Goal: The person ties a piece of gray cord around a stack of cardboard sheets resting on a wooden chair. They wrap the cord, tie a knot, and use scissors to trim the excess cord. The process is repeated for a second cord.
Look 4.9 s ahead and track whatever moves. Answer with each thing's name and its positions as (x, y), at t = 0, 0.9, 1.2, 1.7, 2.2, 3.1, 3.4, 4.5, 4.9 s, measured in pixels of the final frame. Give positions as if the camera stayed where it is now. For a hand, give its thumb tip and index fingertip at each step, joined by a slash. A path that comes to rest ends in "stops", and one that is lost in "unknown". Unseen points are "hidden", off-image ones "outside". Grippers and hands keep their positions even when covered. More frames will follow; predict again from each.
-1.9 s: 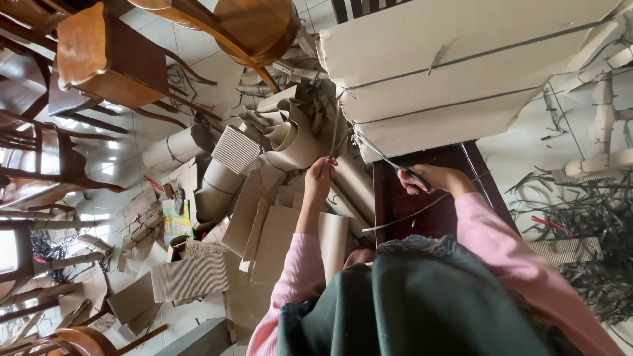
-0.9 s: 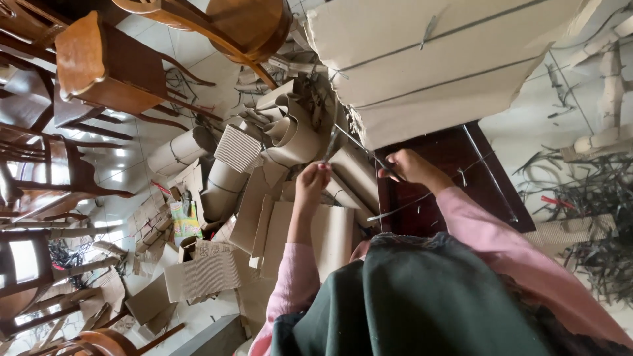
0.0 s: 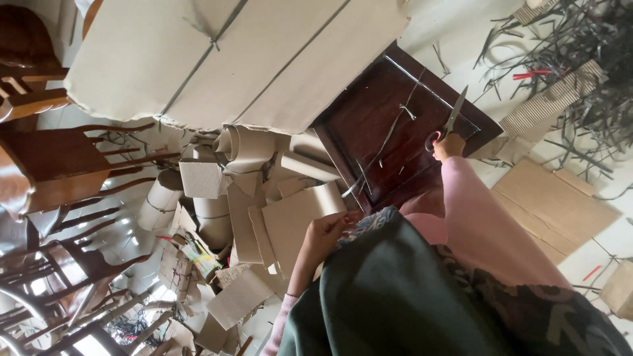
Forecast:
long knotted gray cord: (398, 121) (394, 130) (395, 131) (382, 74) (347, 57) (344, 100) (338, 99) (334, 115) (349, 127)
short gray cord piece: hidden hidden hidden (343, 161) (249, 46) (286, 35) (284, 26) (310, 54) (292, 63)
left hand: (349, 220)/(351, 210) (331, 246)/(336, 239) (341, 245)/(346, 236) (346, 182)/(355, 172) (270, 77)/(280, 64) (297, 86)/(318, 89) (294, 85)/(312, 76) (298, 87)/(303, 66) (292, 84)/(307, 86)
right hand: (434, 143)/(440, 150) (385, 158)/(380, 148) (380, 165)/(382, 162) (386, 116)/(382, 108) (374, 93)/(370, 92) (335, 58)/(330, 55) (282, 35)/(267, 19) (301, 43)/(297, 32) (296, 55)/(295, 52)

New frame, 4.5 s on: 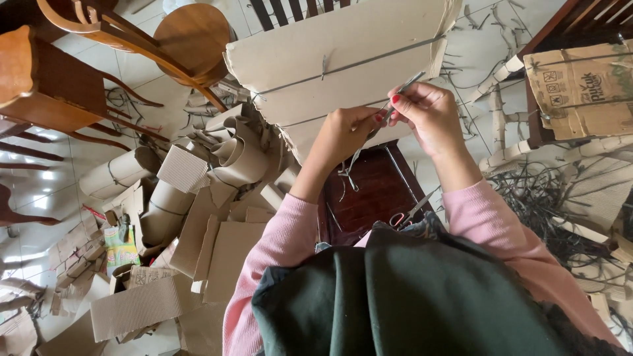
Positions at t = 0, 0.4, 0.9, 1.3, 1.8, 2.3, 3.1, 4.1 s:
long knotted gray cord: (354, 158) (365, 168) (402, 123) (378, 112) (377, 113) (380, 122) (378, 187) (387, 186)
short gray cord piece: (392, 105) (388, 103) (407, 125) (399, 120) (403, 122) (397, 126) (372, 197) (386, 153)
left hand: (379, 116)/(385, 109) (389, 109)/(391, 115) (398, 117)/(396, 131) (393, 115)/(398, 123) (396, 115)/(406, 120) (399, 124)/(408, 116) (368, 155)/(368, 153) (380, 146)/(384, 140)
right hand: (391, 98)/(389, 93) (388, 101)/(388, 99) (389, 108)/(387, 110) (401, 133)/(406, 113) (399, 129)/(406, 116) (406, 126)/(409, 128) (373, 162)/(372, 164) (387, 141)/(387, 139)

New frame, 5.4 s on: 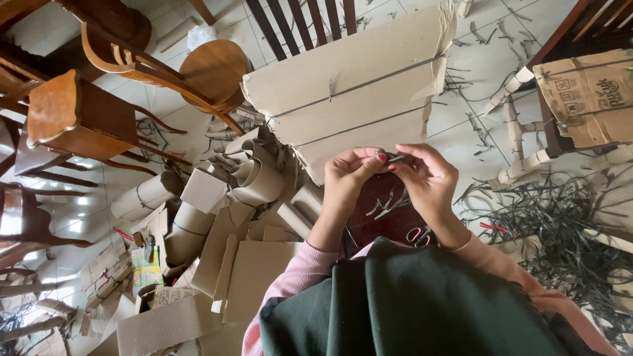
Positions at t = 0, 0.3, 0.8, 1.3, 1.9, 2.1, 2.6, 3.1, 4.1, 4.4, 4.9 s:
long knotted gray cord: (392, 201) (400, 199) (391, 185) (391, 168) (399, 182) (387, 184) (389, 182) (375, 203) (381, 200) (361, 182) (285, 112)
short gray cord piece: (394, 159) (394, 154) (390, 146) (397, 165) (396, 154) (392, 160) (392, 166) (392, 161) (394, 144) (358, 132) (427, 64)
left hand: (384, 156)/(381, 152) (381, 152)/(381, 152) (388, 154)/(389, 154) (384, 174)/(391, 165) (387, 157)/(383, 140) (384, 157)/(378, 136) (381, 158)/(363, 121) (394, 166)/(394, 155) (381, 161)/(377, 137) (315, 143)/(327, 142) (177, 141)/(189, 136)
right hand: (387, 163)/(396, 147) (386, 164)/(402, 156) (391, 165)/(392, 167) (385, 178)/(384, 176) (398, 153)/(402, 151) (395, 155)/(393, 153) (392, 158)/(392, 155) (399, 160)/(394, 162) (394, 157)/(394, 158) (389, 141)/(387, 141) (489, 50)/(476, 48)

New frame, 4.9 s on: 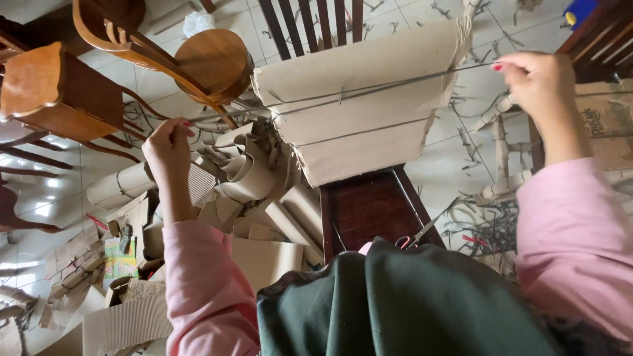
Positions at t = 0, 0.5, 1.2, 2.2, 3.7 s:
long knotted gray cord: (297, 107) (296, 54) (345, 228) (332, 180) (312, 215)
short gray cord piece: (445, 72) (453, 6) hidden (359, 184) (309, 182)
left hand: (179, 126)/(192, 122) (206, 87)/(211, 91) (336, 210)/(340, 208) (349, 180)/(347, 181) (309, 179)/(311, 176)
right hand: (502, 66)/(490, 63) (497, 1)/outside (436, 181)/(428, 182) (352, 185)/(353, 184) (311, 179)/(315, 180)

